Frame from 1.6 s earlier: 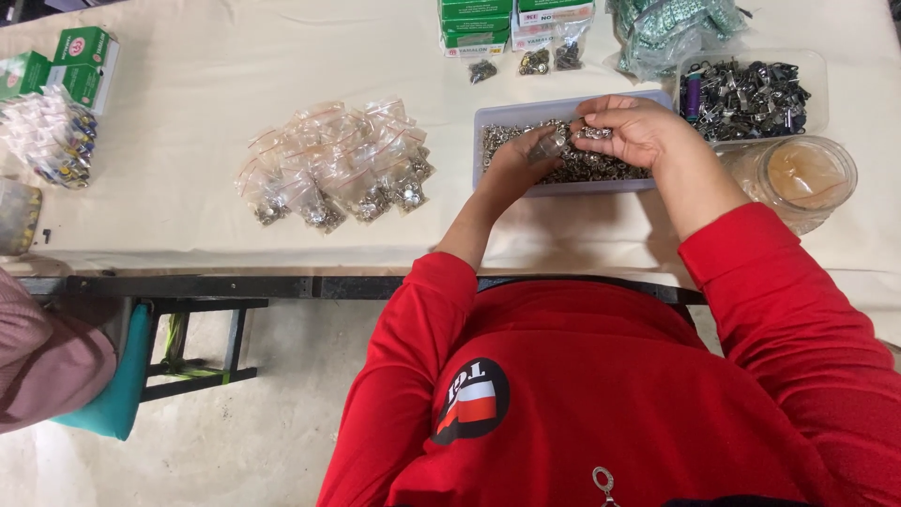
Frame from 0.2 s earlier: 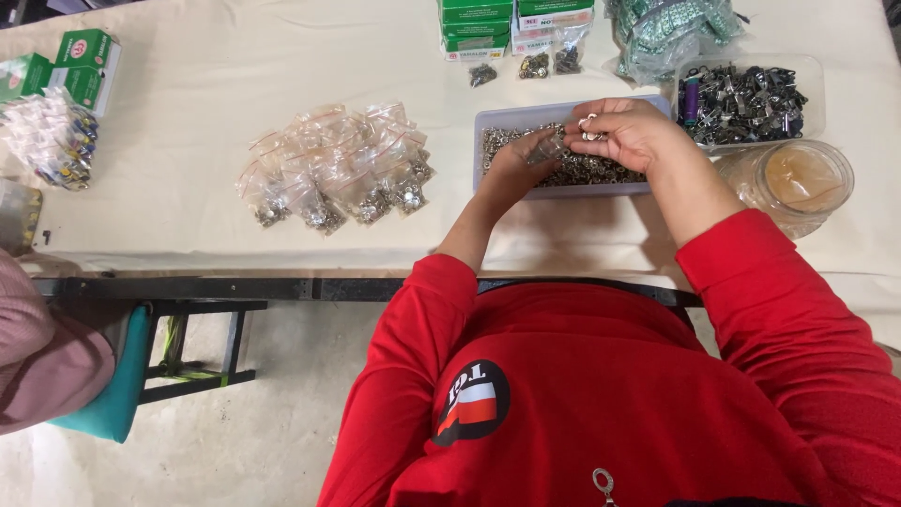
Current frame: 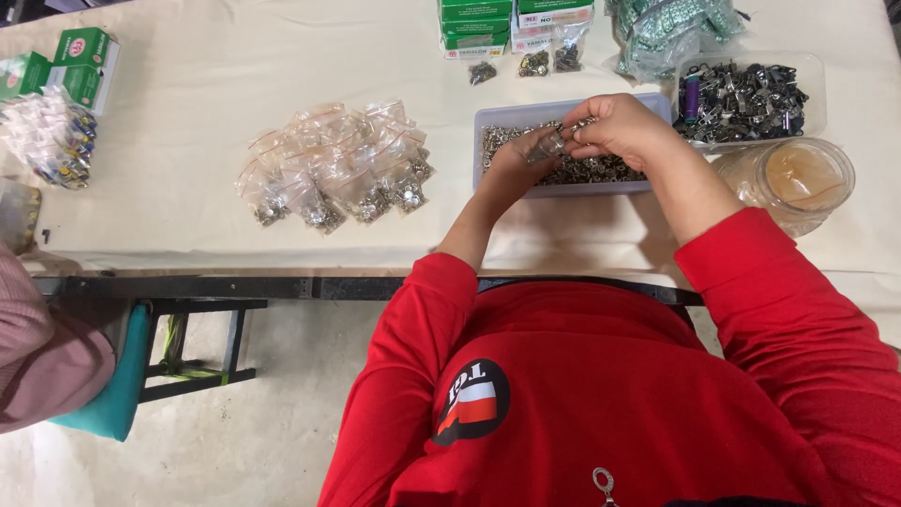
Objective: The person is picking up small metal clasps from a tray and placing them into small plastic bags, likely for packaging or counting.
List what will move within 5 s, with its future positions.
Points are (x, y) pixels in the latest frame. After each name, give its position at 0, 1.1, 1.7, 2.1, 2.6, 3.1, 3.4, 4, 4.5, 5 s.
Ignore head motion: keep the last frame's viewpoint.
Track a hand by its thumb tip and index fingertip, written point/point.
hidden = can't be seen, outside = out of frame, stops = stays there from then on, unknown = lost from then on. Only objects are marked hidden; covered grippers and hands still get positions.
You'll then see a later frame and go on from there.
right hand: (576, 138)/(563, 123) (564, 141)/(552, 130) (568, 138)/(550, 129) (590, 130)/(575, 111) (560, 140)/(549, 130) (582, 116)/(577, 109) (568, 137)/(560, 125) (573, 131)/(566, 119) (584, 123)/(579, 106) (574, 119)/(566, 108)

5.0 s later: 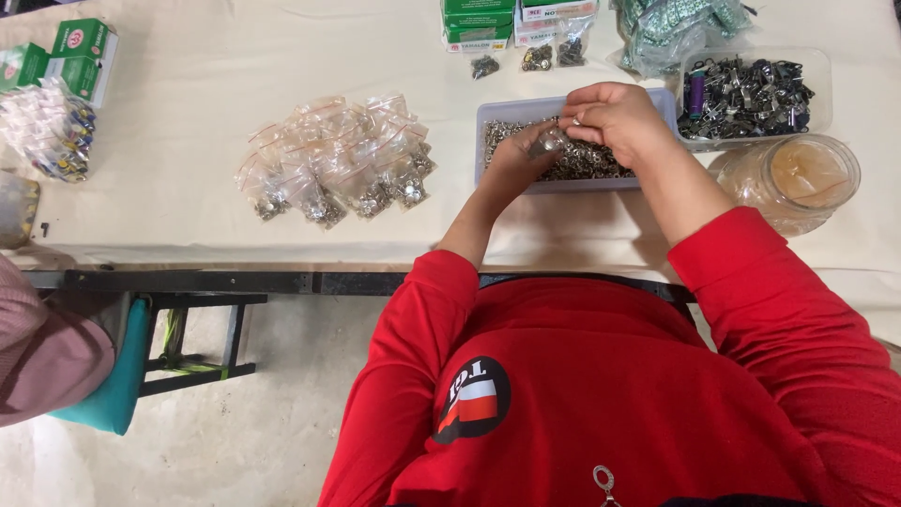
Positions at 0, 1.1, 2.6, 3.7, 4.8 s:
right hand: (578, 115)/(569, 104) (569, 127)/(552, 110) (573, 135)/(573, 127) (571, 121)/(567, 114) (576, 125)/(564, 118)

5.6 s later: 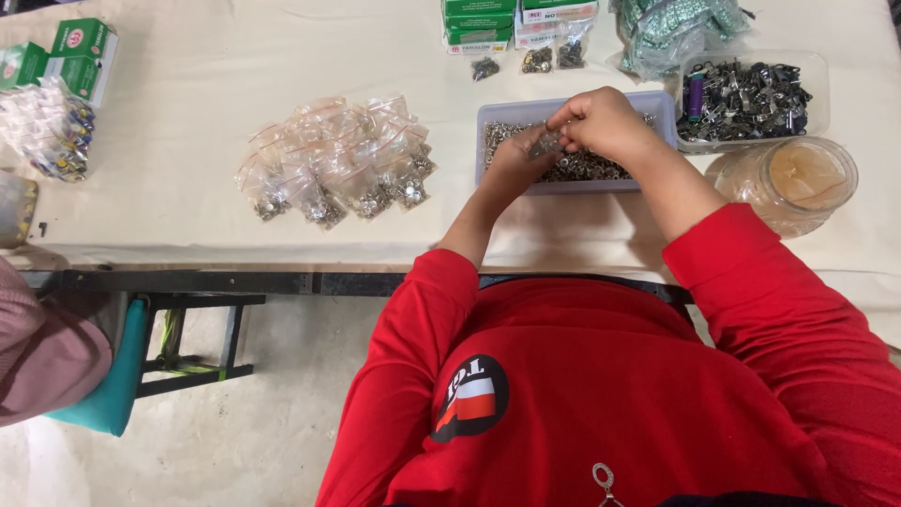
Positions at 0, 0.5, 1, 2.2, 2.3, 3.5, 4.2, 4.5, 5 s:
small zip bag filled with metal clasps: (545, 142) (546, 143) (549, 141) (562, 137) (554, 146) (429, 154) (422, 161) stops
small clear zip bag: hidden hidden hidden hidden hidden hidden (641, 183) (608, 176) (582, 218)
left hand: (560, 156)/(561, 140) (559, 156)/(562, 132) (560, 156)/(556, 124) (574, 167)/(583, 146) (561, 162)/(575, 146) (430, 172)/(391, 133) (612, 207)/(598, 143) (582, 166)/(586, 171) (580, 217)/(577, 167)
right hand: (568, 129)/(550, 127) (569, 131)/(547, 130) (582, 121)/(559, 109) (572, 105)/(579, 112) (567, 127)/(573, 130) (824, 185)/(841, 146) (670, 181)/(660, 173) (613, 196)/(617, 178) (601, 215)/(606, 212)

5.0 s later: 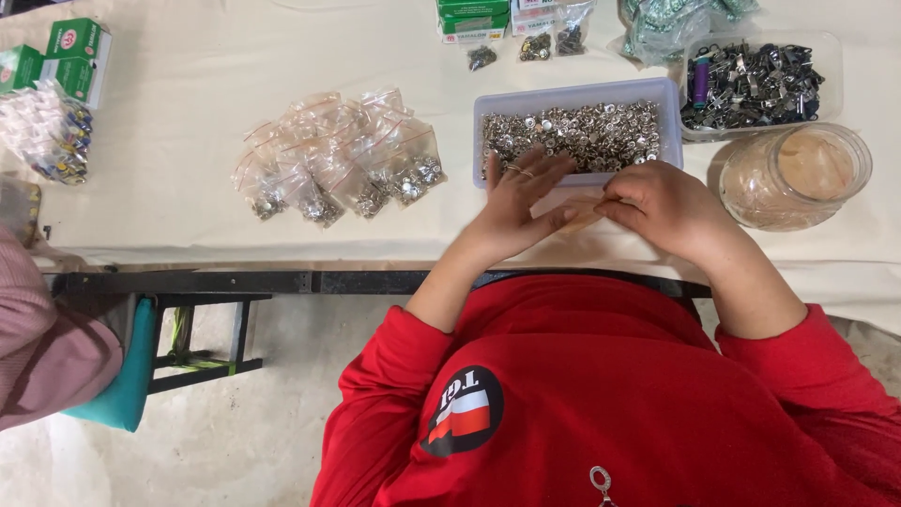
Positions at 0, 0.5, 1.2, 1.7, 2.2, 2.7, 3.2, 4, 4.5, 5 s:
small clear zip bag: (580, 214) (576, 189) (575, 210) (570, 238) (559, 248) (555, 238) (526, 116) (544, 131) stops
handful of small metal clasps: hidden hidden hidden hidden hidden hidden hidden (602, 122) (597, 116) (578, 115)
left hand: (577, 215)/(574, 162) (570, 197)/(565, 191) (573, 210)/(569, 213) (585, 203)/(595, 216) (579, 235)/(596, 224) (562, 239)/(582, 210) (541, 127)/(527, 91) (559, 148)/(552, 111) (562, 151)/(557, 114) (562, 151)/(562, 117)
right hand: (600, 210)/(606, 207) (592, 197)/(590, 178) (589, 215)/(584, 209) (588, 239)/(581, 235) (581, 251)/(574, 258) (586, 206)/(571, 200) (549, 168)/(546, 133) (594, 129)/(593, 112) (595, 115)/(588, 102) (571, 119)/(568, 110)

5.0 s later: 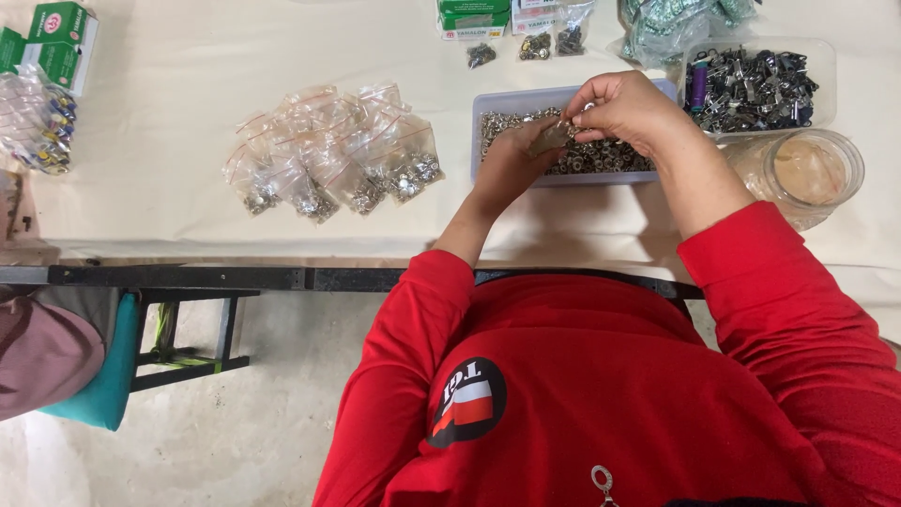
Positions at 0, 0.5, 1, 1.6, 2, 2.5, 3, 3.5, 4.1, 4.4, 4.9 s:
left hand: (563, 154)/(564, 120) (562, 154)/(568, 127) (563, 154)/(568, 117) (563, 154)/(571, 122) (563, 154)/(564, 121) (561, 154)/(570, 125) (560, 153)/(557, 140) (559, 152)/(563, 133) (561, 153)/(570, 128) (561, 152)/(568, 122) (562, 148)/(559, 116)
right hand: (573, 122)/(570, 114) (579, 122)/(577, 117) (575, 126)/(574, 118) (579, 122)/(577, 120) (584, 125)/(577, 111) (584, 109)/(583, 96) (576, 128)/(548, 122) (572, 129)/(541, 121) (578, 128)/(534, 116) (582, 109)/(558, 102) (597, 162)/(581, 144)

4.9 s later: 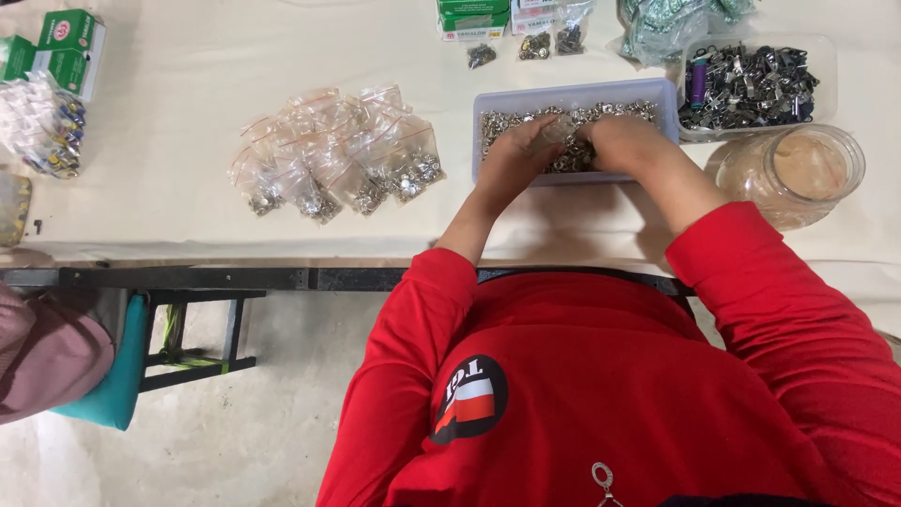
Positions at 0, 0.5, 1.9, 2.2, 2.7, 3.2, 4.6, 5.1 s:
pinch of small metal clasps: hidden (602, 126) (572, 118) (579, 119) (580, 119) (575, 120) hidden hidden
left hand: (562, 147)/(558, 115) (561, 149)/(566, 125) stops
right hand: (597, 160)/(582, 142) (595, 124)/(595, 113) (568, 124)/(561, 116) (581, 116)/(576, 104) (582, 106)/(579, 100) (576, 123)/(564, 116) (583, 116)/(576, 107) (573, 121)/(557, 113)

